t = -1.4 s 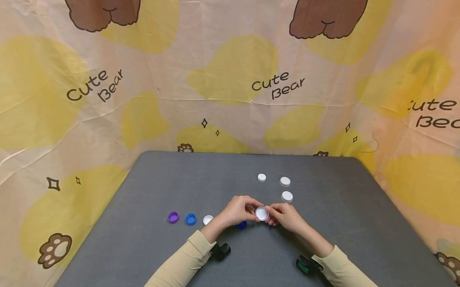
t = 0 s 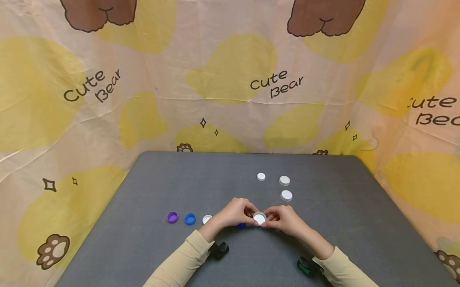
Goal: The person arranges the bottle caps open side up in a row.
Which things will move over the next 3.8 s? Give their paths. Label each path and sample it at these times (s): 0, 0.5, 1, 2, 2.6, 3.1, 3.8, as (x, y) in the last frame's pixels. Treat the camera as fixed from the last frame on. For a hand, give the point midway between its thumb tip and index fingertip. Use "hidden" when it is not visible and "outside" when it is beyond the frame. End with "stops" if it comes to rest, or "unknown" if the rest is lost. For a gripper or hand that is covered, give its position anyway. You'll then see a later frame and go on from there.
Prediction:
left hand: (257, 221) (256, 223) (255, 224) (269, 203) (280, 195) stops
right hand: (259, 222) (259, 225) (259, 225) (279, 204) (289, 197) stops

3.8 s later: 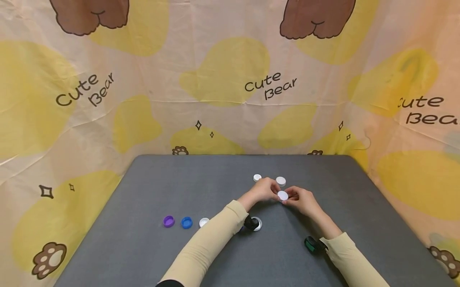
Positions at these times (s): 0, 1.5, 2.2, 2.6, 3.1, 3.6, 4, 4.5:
large translucent white bottle cap: (282, 195) (277, 208) (277, 211) stops
left hand: (278, 197) (274, 211) (274, 214) (275, 212) (275, 209) (275, 211) stops
right hand: (282, 197) (276, 211) (276, 213) (278, 211) (279, 212) (279, 212) (278, 210) (276, 214)

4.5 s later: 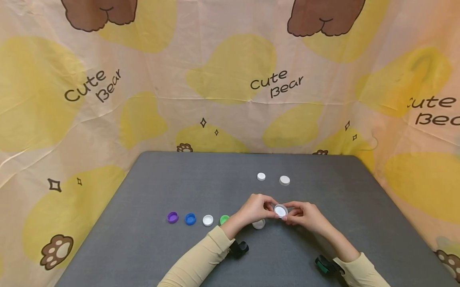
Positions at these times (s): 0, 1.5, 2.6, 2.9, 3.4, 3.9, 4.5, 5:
large translucent white bottle cap: (280, 211) (279, 223) stops
left hand: (277, 212) (275, 225) (264, 192) (260, 180) (257, 176) (258, 178) (259, 177) (265, 180)
right hand: (280, 213) (279, 226) (276, 189) (271, 182) (266, 178) (261, 179) (262, 178) (267, 180)

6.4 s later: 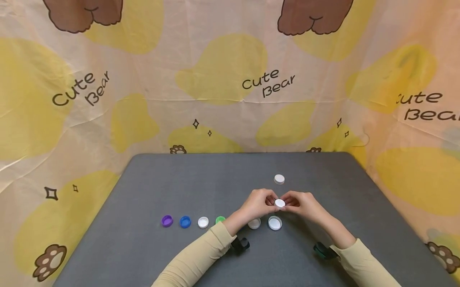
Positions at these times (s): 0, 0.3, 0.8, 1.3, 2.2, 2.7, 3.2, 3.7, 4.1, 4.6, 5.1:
small white bottle cap: (280, 203) (284, 207) (290, 213) (293, 216) (294, 215) (294, 217) (294, 219) (294, 222) stops
left hand: (276, 206) (281, 211) (286, 215) (290, 216) (291, 217) (291, 219) (290, 223) (290, 225) (289, 225) (285, 215) (275, 197)
right hand: (278, 206) (283, 211) (287, 216) (292, 218) (293, 215) (293, 221) (293, 225) (292, 226) (293, 226) (295, 215) (289, 193)

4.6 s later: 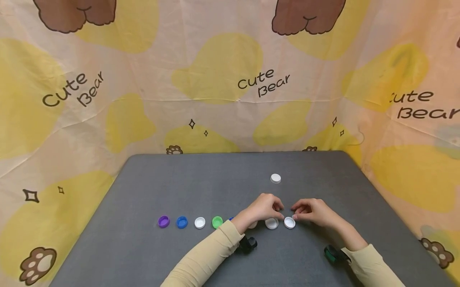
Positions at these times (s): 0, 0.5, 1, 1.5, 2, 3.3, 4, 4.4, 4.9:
large translucent white bottle cap: (275, 179) (275, 179) (275, 179) (276, 179) (276, 179) (279, 177) (284, 185) (287, 191) (292, 199)
left hand: (281, 214) (271, 197) (268, 184) (270, 180) (271, 180) (275, 178) (281, 186) (283, 193) (288, 201)
right hand: (291, 214) (285, 193) (281, 182) (278, 181) (276, 181) (278, 179) (283, 187) (285, 194) (291, 202)

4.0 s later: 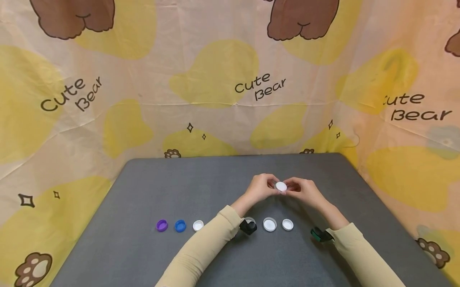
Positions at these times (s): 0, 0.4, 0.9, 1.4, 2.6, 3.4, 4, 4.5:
large translucent white bottle cap: (281, 187) (285, 193) (289, 201) (294, 205) (303, 211) (302, 210) (303, 210) (305, 214)
left hand: (278, 188) (281, 195) (286, 203) (290, 208) (299, 209) (300, 210) (301, 212) (301, 215)
right hand: (280, 189) (283, 196) (288, 204) (294, 208) (304, 210) (303, 210) (305, 214) (307, 218)

